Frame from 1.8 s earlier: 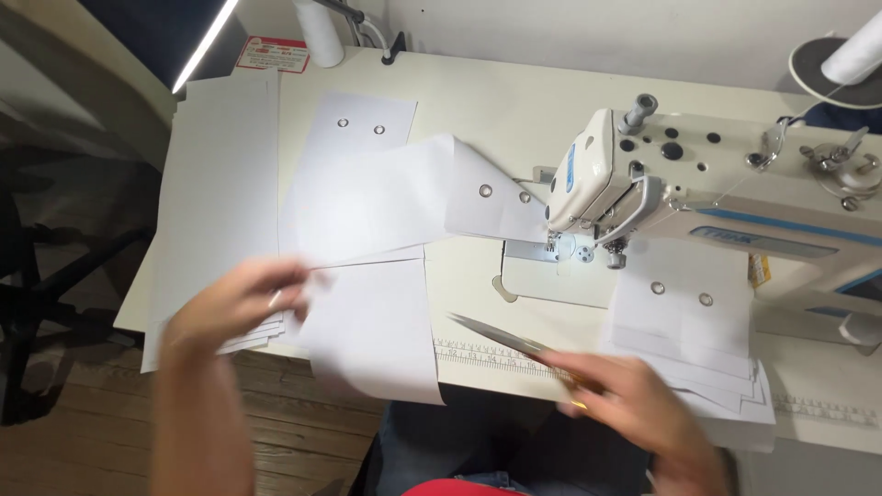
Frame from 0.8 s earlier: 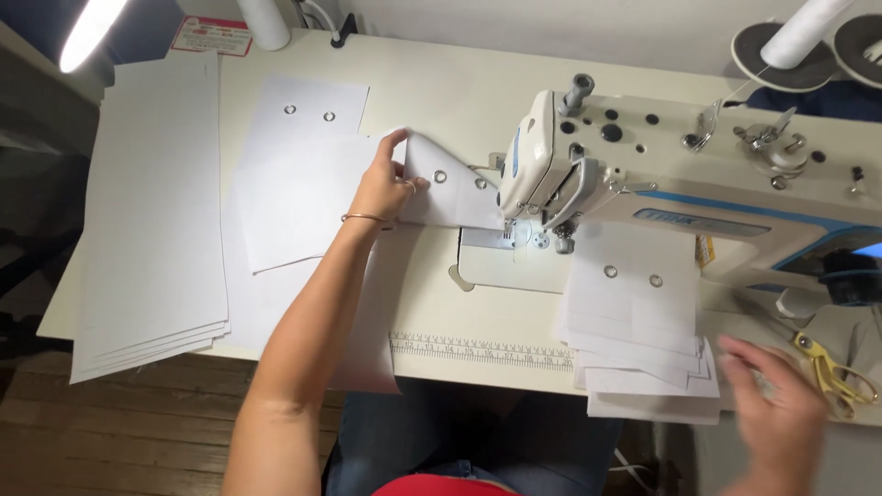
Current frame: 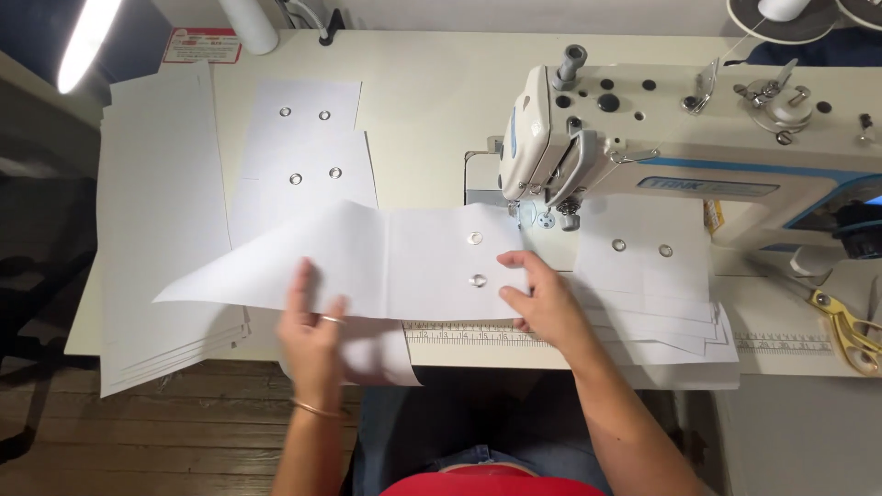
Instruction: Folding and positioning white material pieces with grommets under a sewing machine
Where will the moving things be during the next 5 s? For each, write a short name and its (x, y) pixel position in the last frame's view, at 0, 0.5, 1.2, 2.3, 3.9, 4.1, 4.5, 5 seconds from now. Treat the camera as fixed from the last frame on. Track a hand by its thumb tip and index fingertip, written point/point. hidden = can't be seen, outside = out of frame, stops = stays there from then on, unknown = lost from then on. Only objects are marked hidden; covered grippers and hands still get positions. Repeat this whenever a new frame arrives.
white panel with two grommets: (361, 262) (361, 266) (360, 261) (361, 229) (365, 171) stops
left hand: (350, 302)/(313, 261) (300, 306)/(281, 274) (474, 313)/(497, 285) (476, 277)/(502, 260) (471, 215)/(495, 199) stops
right hand: (505, 293)/(500, 263) (515, 305)/(497, 305) (526, 321)/(504, 324) (533, 282)/(511, 292) (808, 285)/(797, 282) (805, 315)/(830, 289) outside outside

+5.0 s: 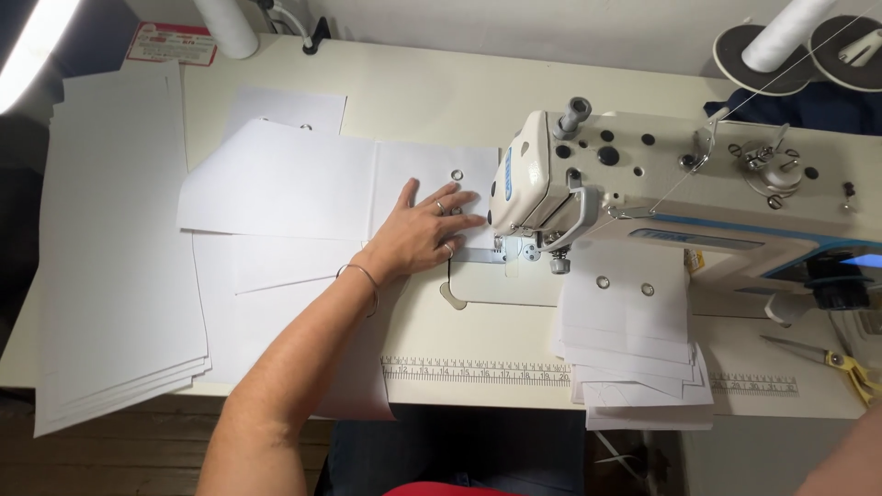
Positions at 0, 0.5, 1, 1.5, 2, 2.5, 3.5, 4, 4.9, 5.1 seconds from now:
white panel with two grommets: (349, 189) (344, 188) (346, 189) (348, 190) (336, 181) (370, 324) (437, 349) (443, 333) (447, 316) (447, 305)
left hand: (458, 242)/(482, 222) (455, 242)/(479, 223) (456, 242)/(479, 222) (457, 240)/(480, 220) (419, 171)/(431, 146) (374, 266)/(357, 244) (487, 375)/(481, 318) (486, 350)/(483, 307) (484, 308)/(485, 270) (484, 297)/(486, 261)
right hand: (866, 377)/(870, 380) (576, 306)/(586, 309) (551, 265)/(561, 290) (560, 252)/(566, 268) (550, 303)/(554, 329) (525, 367)/(523, 383) (508, 407)/(488, 387) (508, 399)/(490, 362) (510, 363)/(493, 323) (509, 356)/(495, 313)

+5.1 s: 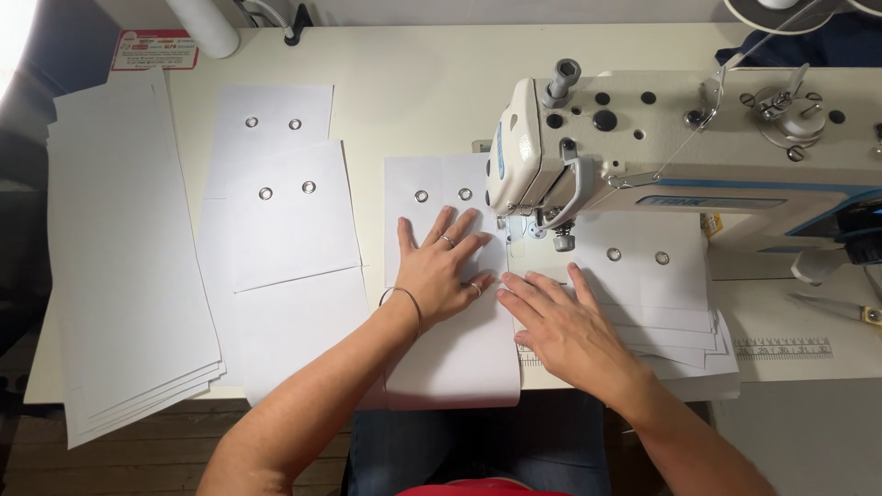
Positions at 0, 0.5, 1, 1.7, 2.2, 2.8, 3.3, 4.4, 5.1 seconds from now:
white panel with two grommets: (449, 289) (450, 278) (451, 271) (446, 263) (444, 260) (442, 258) (440, 264) (441, 224) (438, 226)
left hand: (487, 278)/(486, 241) (484, 252)/(485, 215) (483, 232)/(483, 198) (478, 218)/(480, 185) (480, 215)/(476, 184) (484, 213)/(478, 180) (481, 222)/(478, 189) (480, 183)/(480, 137) (420, 175)/(375, 146)
right hand: (516, 336)/(498, 293) (531, 288)/(527, 260) (572, 233)/(577, 238) (599, 256)/(600, 246) (754, 295)/(808, 267) (788, 310)/(771, 278) (771, 303)/(817, 269) (786, 304)/(835, 281) (627, 311)/(620, 303)

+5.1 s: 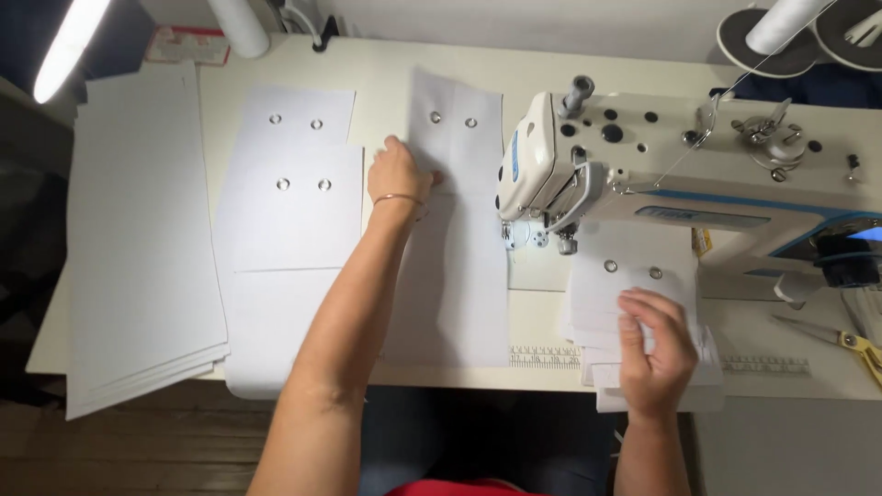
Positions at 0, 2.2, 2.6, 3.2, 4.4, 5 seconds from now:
white panel with two grommets: (448, 227) (424, 240) (347, 231) (380, 279) (373, 265) (399, 288)
left hand: (435, 178)/(395, 147) (402, 184)/(371, 188) (316, 181)/(291, 186) (392, 239)/(395, 203) (442, 240)/(438, 233) (465, 247)/(465, 236)

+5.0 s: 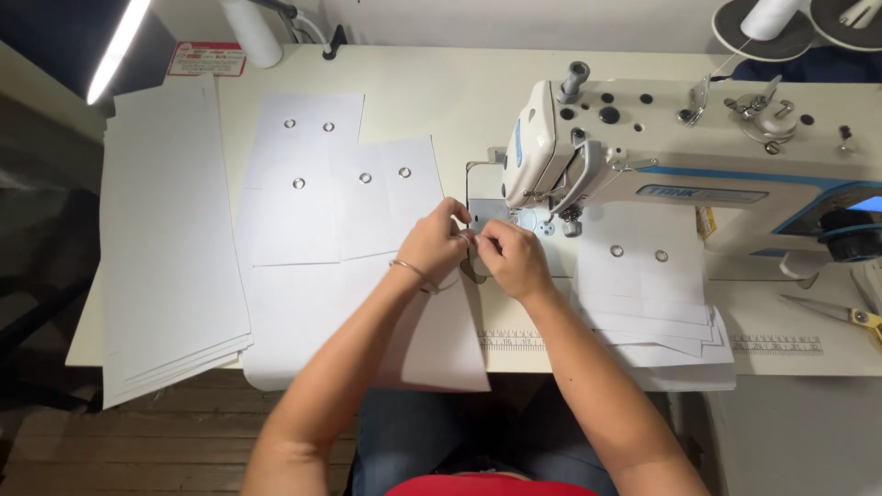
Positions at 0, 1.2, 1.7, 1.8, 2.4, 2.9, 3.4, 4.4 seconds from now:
white panel with two grommets: (407, 276) (384, 250) (396, 232) (395, 230) (405, 209) (433, 290) (412, 226) (383, 206)
white panel with two grommets: (296, 270) (320, 299) (326, 300) (330, 302) (378, 289) (360, 263) (338, 222) (328, 221)
white panel with two grommets: (305, 135) (313, 108) (369, 85) (369, 84) (369, 112) (369, 112) (369, 112) hidden
left hand: (468, 235)/(467, 225) (324, 210)/(295, 208) (324, 223)/(311, 214) (341, 236)/(325, 223) (341, 279)/(305, 253) (346, 230)/(344, 222) (329, 161)/(324, 169) (316, 154)/(318, 156)
right hand: (480, 237)/(486, 250) (414, 318)/(402, 267) (409, 315)/(408, 255) (413, 314)/(413, 257) (498, 255)/(485, 256) (487, 371)/(477, 350) (443, 283)/(445, 268) (395, 252)/(406, 235)

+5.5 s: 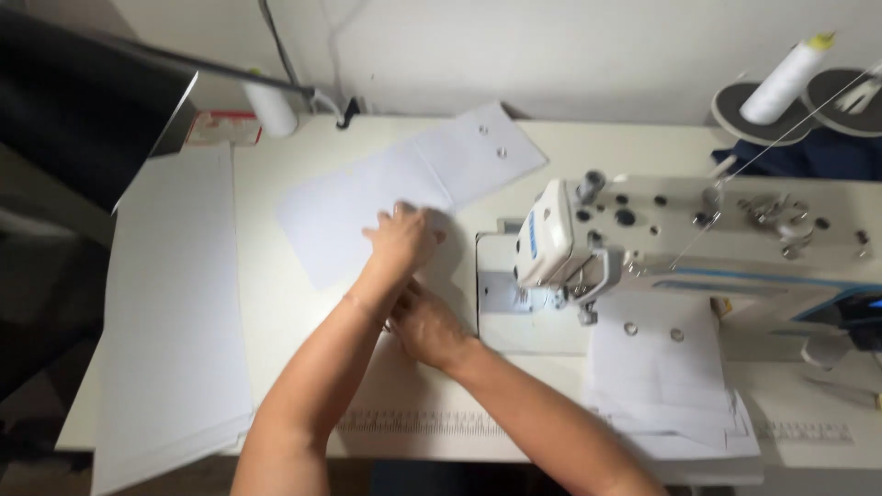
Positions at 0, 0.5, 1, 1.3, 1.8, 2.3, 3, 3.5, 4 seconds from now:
white panel with two grommets: (411, 186) (370, 156) (388, 138) stops
plain white fabric sheet: (172, 303) (172, 303) (172, 303) (170, 310) (317, 472) (387, 308) (369, 294) (350, 269) (350, 269)
left hand: (429, 240)/(427, 217) (346, 232)/(338, 200) (223, 432)/(207, 390) (246, 402)/(241, 394) (282, 433)/(325, 406) (242, 218)/(229, 201) (394, 349)/(401, 294) (507, 316)/(509, 294) (499, 268)/(498, 263)
right hand: (387, 318)/(384, 314) (421, 353)/(414, 348) (421, 358)/(411, 351) (366, 397)/(359, 391) (372, 456)/(370, 446) (536, 369)/(541, 324) (623, 378)/(611, 347) (649, 373)/(645, 358) (638, 376)/(642, 350)

